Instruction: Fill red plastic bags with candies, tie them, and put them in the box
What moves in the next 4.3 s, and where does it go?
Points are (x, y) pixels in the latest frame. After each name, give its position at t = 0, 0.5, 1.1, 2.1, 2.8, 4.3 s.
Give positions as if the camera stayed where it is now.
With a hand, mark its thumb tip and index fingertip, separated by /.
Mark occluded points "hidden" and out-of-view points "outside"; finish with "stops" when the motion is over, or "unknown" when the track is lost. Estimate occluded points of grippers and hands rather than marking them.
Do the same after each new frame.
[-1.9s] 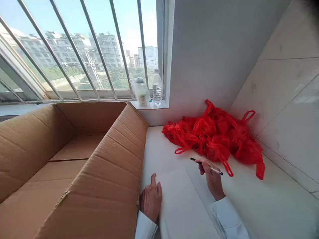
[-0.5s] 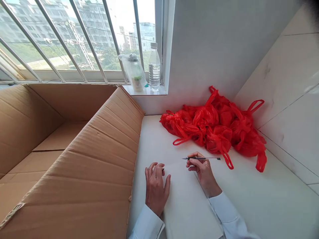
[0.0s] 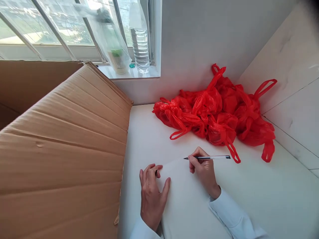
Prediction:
clear pen with black grip: (207, 157) (207, 164) (209, 167) (208, 166) (208, 166) (211, 164)
right hand: (188, 156)/(193, 161) (188, 160)/(193, 169) (188, 162)/(192, 171) (188, 161)/(192, 170) (188, 161)/(192, 169) (191, 159)/(195, 167)

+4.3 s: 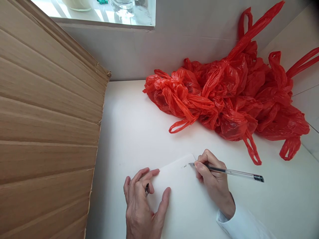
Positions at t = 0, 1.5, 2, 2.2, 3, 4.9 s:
clear pen with black grip: (226, 171) (227, 168) (228, 168) (237, 164) hidden (276, 212)
black pen cap: (147, 189) (147, 189) (147, 189) (147, 188) hidden (283, 236)
left hand: (162, 188)/(157, 177) (162, 187)/(156, 180) (162, 187)/(155, 180) (162, 187)/(156, 186) outside unknown
right hand: (197, 161)/(202, 172) (198, 159)/(204, 171) (199, 159)/(204, 172) (205, 156)/(211, 166) unknown

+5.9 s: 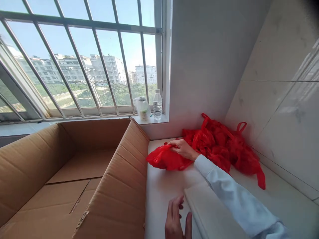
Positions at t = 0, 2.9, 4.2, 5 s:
red plastic bag: (167, 158) (180, 206) (187, 224) (195, 226)
right hand: (170, 149)/(166, 149) (203, 217)/(198, 200) (240, 206)/(237, 194) outside/(200, 202)

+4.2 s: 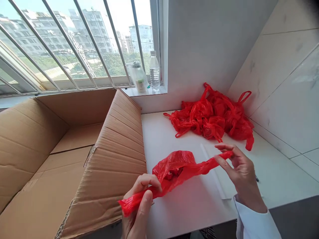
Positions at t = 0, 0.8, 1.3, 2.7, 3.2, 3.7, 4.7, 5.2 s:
red plastic bag: (174, 170) (182, 174) (182, 169) (178, 178) (176, 178) (178, 173) (178, 173) (179, 175)
dark red candy packet: hidden hidden (176, 171) (176, 171) (176, 171) (176, 171) (176, 171) (182, 168)
left hand: (150, 188)/(159, 189) (165, 183)/(171, 179) (151, 191)/(163, 174) (170, 201)/(163, 170) (164, 192)/(164, 167) (164, 168)/(164, 162) (175, 183)/(165, 164) (166, 176)/(168, 174)
right hand: (217, 155)/(217, 148) (191, 181)/(186, 155) (208, 169)/(198, 150) (205, 172)/(190, 155) (198, 168)/(186, 155) (193, 159)/(186, 155) (197, 167)/(191, 160) (188, 171)/(182, 162)

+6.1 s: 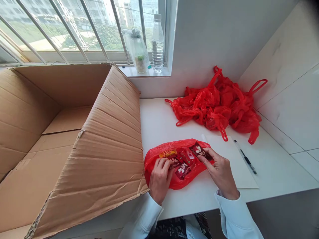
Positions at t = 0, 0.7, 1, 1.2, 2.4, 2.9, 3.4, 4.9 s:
dark red candy packet: (201, 151) (201, 153) (205, 154) (204, 155) (186, 131) stops
dark red candy packet: (174, 162) (167, 161) (170, 161) (167, 159) (192, 129) stops
dark red candy packet: (183, 171) (183, 171) (183, 171) (183, 171) hidden (179, 167) (179, 171) (174, 171)
left hand: (174, 166)/(176, 163) (163, 162)/(165, 158) (164, 161)/(168, 159) (162, 161)/(165, 157) (182, 170)/(188, 158) (177, 171)/(175, 164) (170, 172)/(181, 169) (163, 158)/(164, 147)
right hand: (198, 156)/(197, 153) (199, 158)/(199, 155) (204, 159)/(203, 155) (200, 160)/(201, 155) (195, 133)/(190, 126) (193, 165)/(189, 148) (193, 159)/(187, 148) (182, 143)/(173, 135)

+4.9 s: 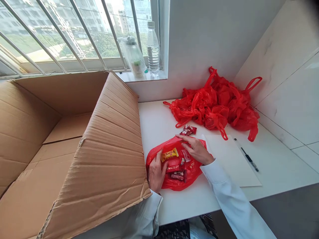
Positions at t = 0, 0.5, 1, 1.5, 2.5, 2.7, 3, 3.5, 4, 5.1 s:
dark red candy packet: (177, 176) (177, 176) (177, 176) (177, 176) (177, 176) (177, 176) (177, 176) (177, 176) (177, 176) (174, 167)
yellow candy bar: (169, 155) (167, 156) (167, 157) (164, 157) (162, 152) stops
bright red candy packet: (173, 167) (173, 167) (173, 167) (173, 167) (173, 164) (172, 165) (170, 163) (172, 160) (168, 160) (169, 155)
left hand: (164, 160)/(165, 150) (165, 161)/(164, 159) (167, 163)/(166, 161) (168, 158)/(166, 156) (172, 168)/(173, 164) (172, 169)/(172, 164) (170, 165)/(170, 162) (170, 164)/(171, 158) (169, 164)/(169, 159) (173, 169)/(174, 167)
right hand: (182, 144)/(174, 137) (185, 146)/(179, 145) (174, 153)/(174, 152) (174, 150)/(171, 153) (183, 160)/(180, 158) (179, 158)/(179, 154) (179, 151)/(174, 147) (174, 160)/(170, 158) (174, 152)/(173, 154) (179, 168)/(177, 167)

